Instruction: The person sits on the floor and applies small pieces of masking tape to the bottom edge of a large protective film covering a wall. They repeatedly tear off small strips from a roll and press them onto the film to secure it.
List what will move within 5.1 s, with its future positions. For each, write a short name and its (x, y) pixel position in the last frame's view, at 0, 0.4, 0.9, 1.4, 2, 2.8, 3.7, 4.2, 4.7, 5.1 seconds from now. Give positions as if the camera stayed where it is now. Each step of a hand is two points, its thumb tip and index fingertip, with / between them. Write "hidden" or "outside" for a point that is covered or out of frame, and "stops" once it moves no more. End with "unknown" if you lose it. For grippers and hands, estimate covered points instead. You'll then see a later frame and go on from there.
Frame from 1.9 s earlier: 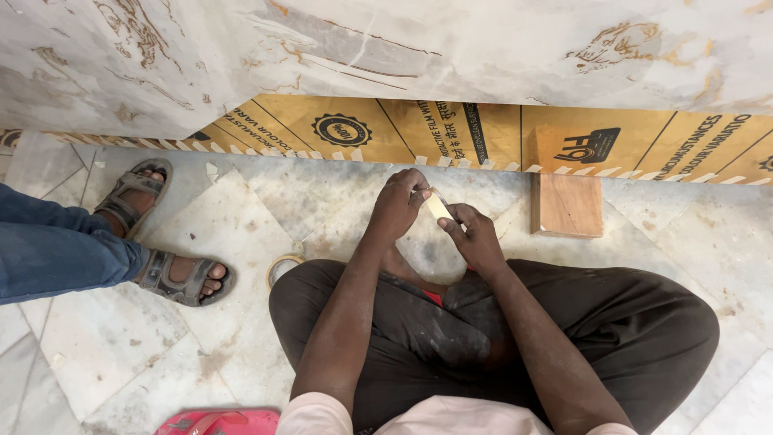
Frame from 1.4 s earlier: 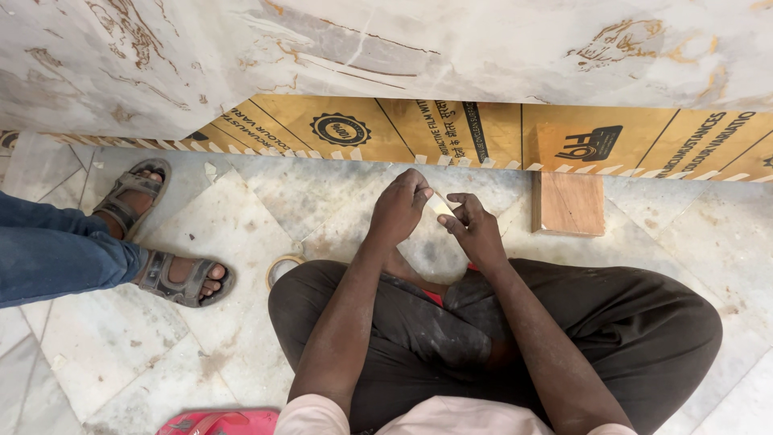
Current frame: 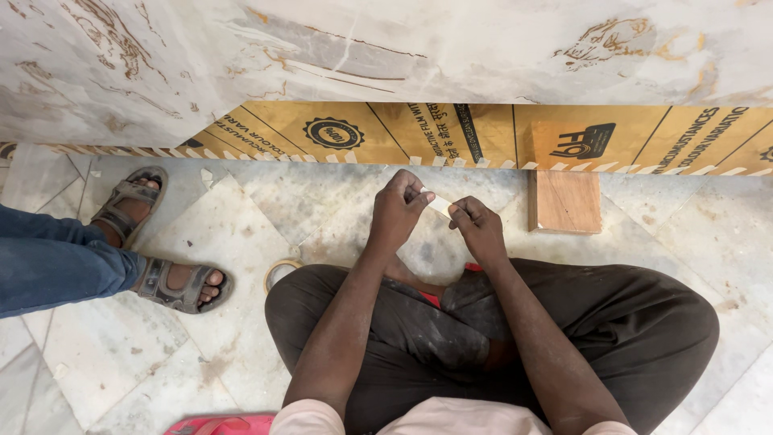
masking tape roll: (443, 209) (443, 208) (446, 209) (456, 218) (467, 218) (485, 238) stops
masking tape strip: hidden hidden hidden (441, 204) (434, 209) (429, 208) (395, 173) (401, 167) (401, 165) hidden
left hand: (432, 195)/(417, 192) (434, 195)/(421, 194) (434, 195)/(421, 194) (442, 204)/(431, 201) (425, 198)/(412, 197) (421, 201)/(411, 196) (389, 166)/(388, 162) stops
right hand: (452, 208)/(452, 214) (451, 209)/(452, 213) (456, 206)/(454, 212) (462, 205)/(458, 208) (458, 214)/(468, 216) (448, 197)/(437, 208) (394, 188)/(396, 192) (396, 181)/(395, 182) stops

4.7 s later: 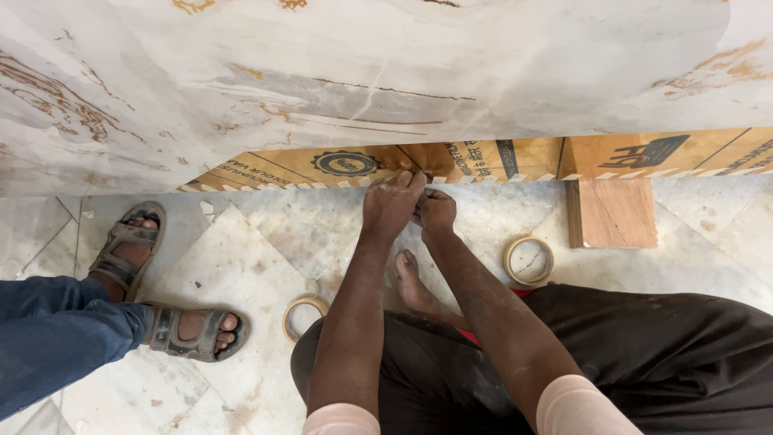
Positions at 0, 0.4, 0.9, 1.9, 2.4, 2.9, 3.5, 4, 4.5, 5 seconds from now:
left hand: (412, 189)/(416, 183) (412, 190)/(415, 188) (415, 179)/(405, 183) (416, 184)/(395, 203) (404, 190)/(411, 194) (409, 195)/(414, 192) (416, 190)/(414, 188) (416, 189)/(414, 192) (451, 200)/(440, 216) (440, 181)/(429, 196)
right hand: (419, 196)/(417, 196) (421, 197)/(417, 193) (418, 199)/(419, 195) (415, 191)/(415, 196) (421, 196)/(418, 193) (419, 195)/(417, 193) (424, 189)/(424, 185) (432, 192)/(430, 188) (489, 238)/(492, 233) (495, 234)/(496, 233)

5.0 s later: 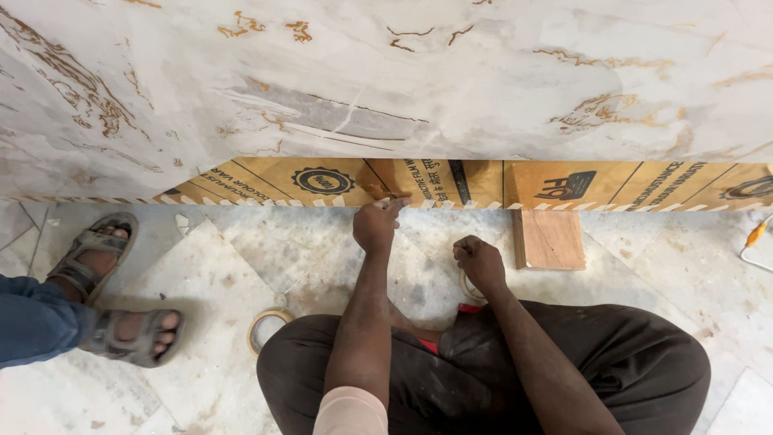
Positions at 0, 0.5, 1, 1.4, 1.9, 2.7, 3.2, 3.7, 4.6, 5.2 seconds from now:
masking tape roll: (476, 282) (476, 282) (476, 282) (476, 282) (478, 275) (424, 247) (454, 247) (448, 248) (440, 243) (437, 247)
masking tape strip: (406, 201) (389, 206) stops
left hand: (408, 199)/(399, 213) (444, 220)/(442, 220) (459, 216)/(458, 212) (469, 207)/(466, 203) (434, 253)/(428, 244) (422, 233)/(428, 235) (435, 249)/(442, 241) (445, 254)/(444, 248) (439, 247)/(438, 242) (420, 258)/(427, 248)
right hand: (456, 249)/(457, 249) (460, 233)/(456, 226) (471, 220)/(470, 213) (482, 218)/(481, 213) (466, 290)/(474, 282) (451, 273)/(444, 252) (452, 258)/(451, 256) (470, 243)/(454, 245) (441, 268)/(442, 256) (453, 255)/(468, 233)

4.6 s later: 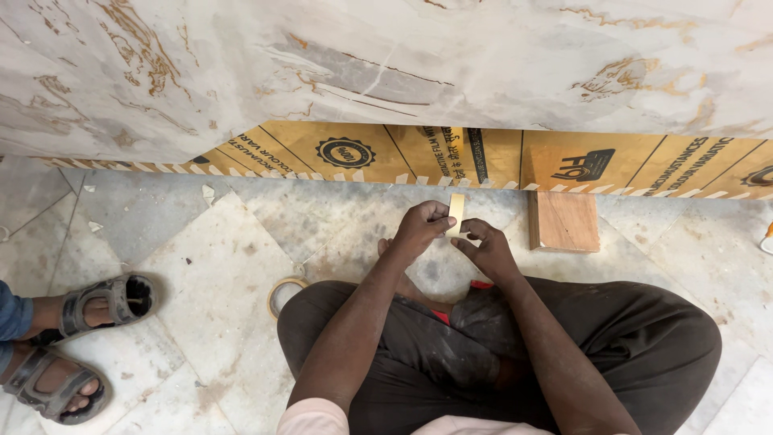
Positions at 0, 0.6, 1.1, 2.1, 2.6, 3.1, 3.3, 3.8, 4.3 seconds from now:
masking tape roll: (457, 215) (453, 219) (467, 212) (465, 211) (476, 205) (515, 222) (520, 222) (497, 199) (500, 199)
left hand: (454, 220)/(453, 216) (435, 229)/(443, 220) (452, 222)/(449, 208) (466, 228)/(457, 201) (474, 224)/(475, 196) (497, 243)/(496, 215) (501, 250)/(498, 224) (496, 239)/(468, 207) (482, 220)/(476, 203)
right hand: (455, 240)/(457, 229) (470, 225)/(485, 204) (456, 238)/(471, 224) (460, 234)/(469, 226) (469, 232)/(475, 222) (536, 231)/(516, 221) (544, 235)/(521, 223) (478, 242)/(486, 216) (485, 242)/(492, 225)

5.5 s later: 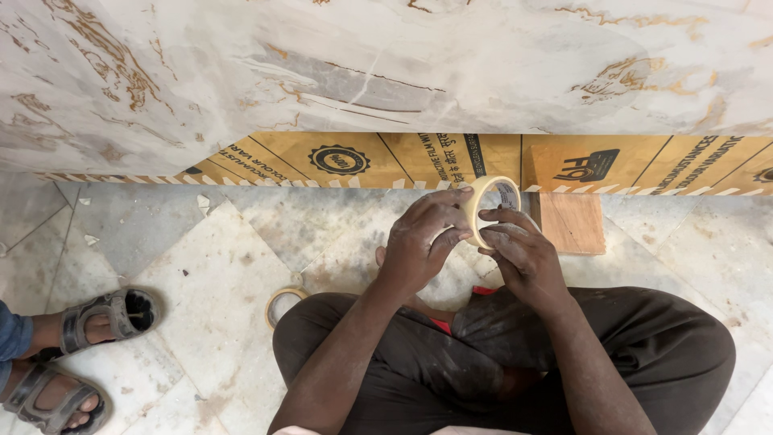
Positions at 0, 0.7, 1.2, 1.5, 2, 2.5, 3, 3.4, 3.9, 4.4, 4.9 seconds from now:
masking tape roll: (492, 211) (488, 211) (489, 211) (488, 211) (488, 211) (484, 212) (468, 219) (462, 220) (439, 230) (391, 240) (372, 228)
left hand: (471, 232)/(466, 218) (467, 227)/(464, 214) (472, 231)/(470, 210) (470, 231)/(466, 208) (469, 230)/(466, 211) (459, 221)/(458, 205) (430, 211)/(430, 202) (442, 218)/(439, 211) (429, 216)/(419, 210) (379, 199)/(373, 192) (364, 184)/(358, 180)
right hand: (487, 252)/(483, 233) (486, 250)/(480, 231) (488, 247)/(483, 229) (486, 248)/(482, 230) (484, 249)/(482, 231) (483, 249)/(478, 233) (465, 253)/(469, 235) (458, 250)/(463, 236) (441, 241)/(441, 236) (385, 218)/(394, 206) (371, 201)/(369, 208)

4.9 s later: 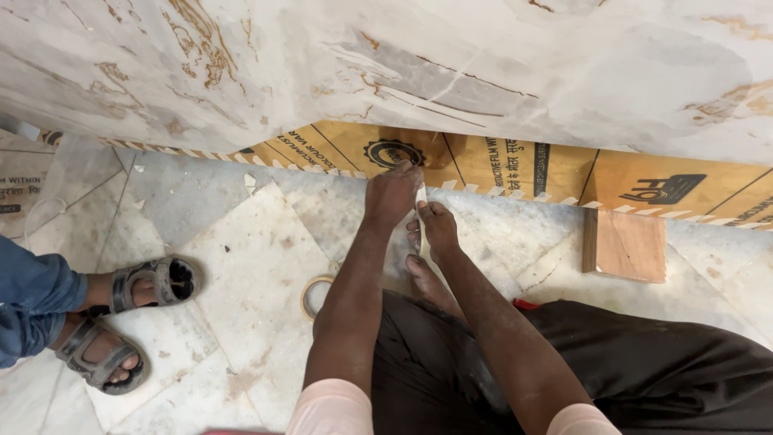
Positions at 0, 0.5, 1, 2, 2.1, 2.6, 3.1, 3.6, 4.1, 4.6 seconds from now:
masking tape roll: (419, 232) (401, 228) (415, 228) (539, 233) (540, 233) (534, 235) (535, 238) (532, 260) (538, 249) (540, 287)
left hand: (419, 187)/(414, 182) (401, 181)/(397, 181) (399, 190)/(390, 184) (483, 244)/(477, 210) (496, 254)/(490, 218) (512, 252)/(501, 235) (512, 250)/(508, 245) (519, 253)/(516, 246) (503, 247)/(500, 240) (492, 253)/(504, 239)
right hand: (421, 204)/(417, 210) (403, 199)/(396, 205) (411, 204)/(409, 202) (517, 251)/(525, 232) (519, 251)/(529, 236) (518, 257)/(531, 243) (522, 249)/(529, 244) (525, 244)/(525, 253) (529, 239)/(533, 242) (511, 247)/(513, 238)

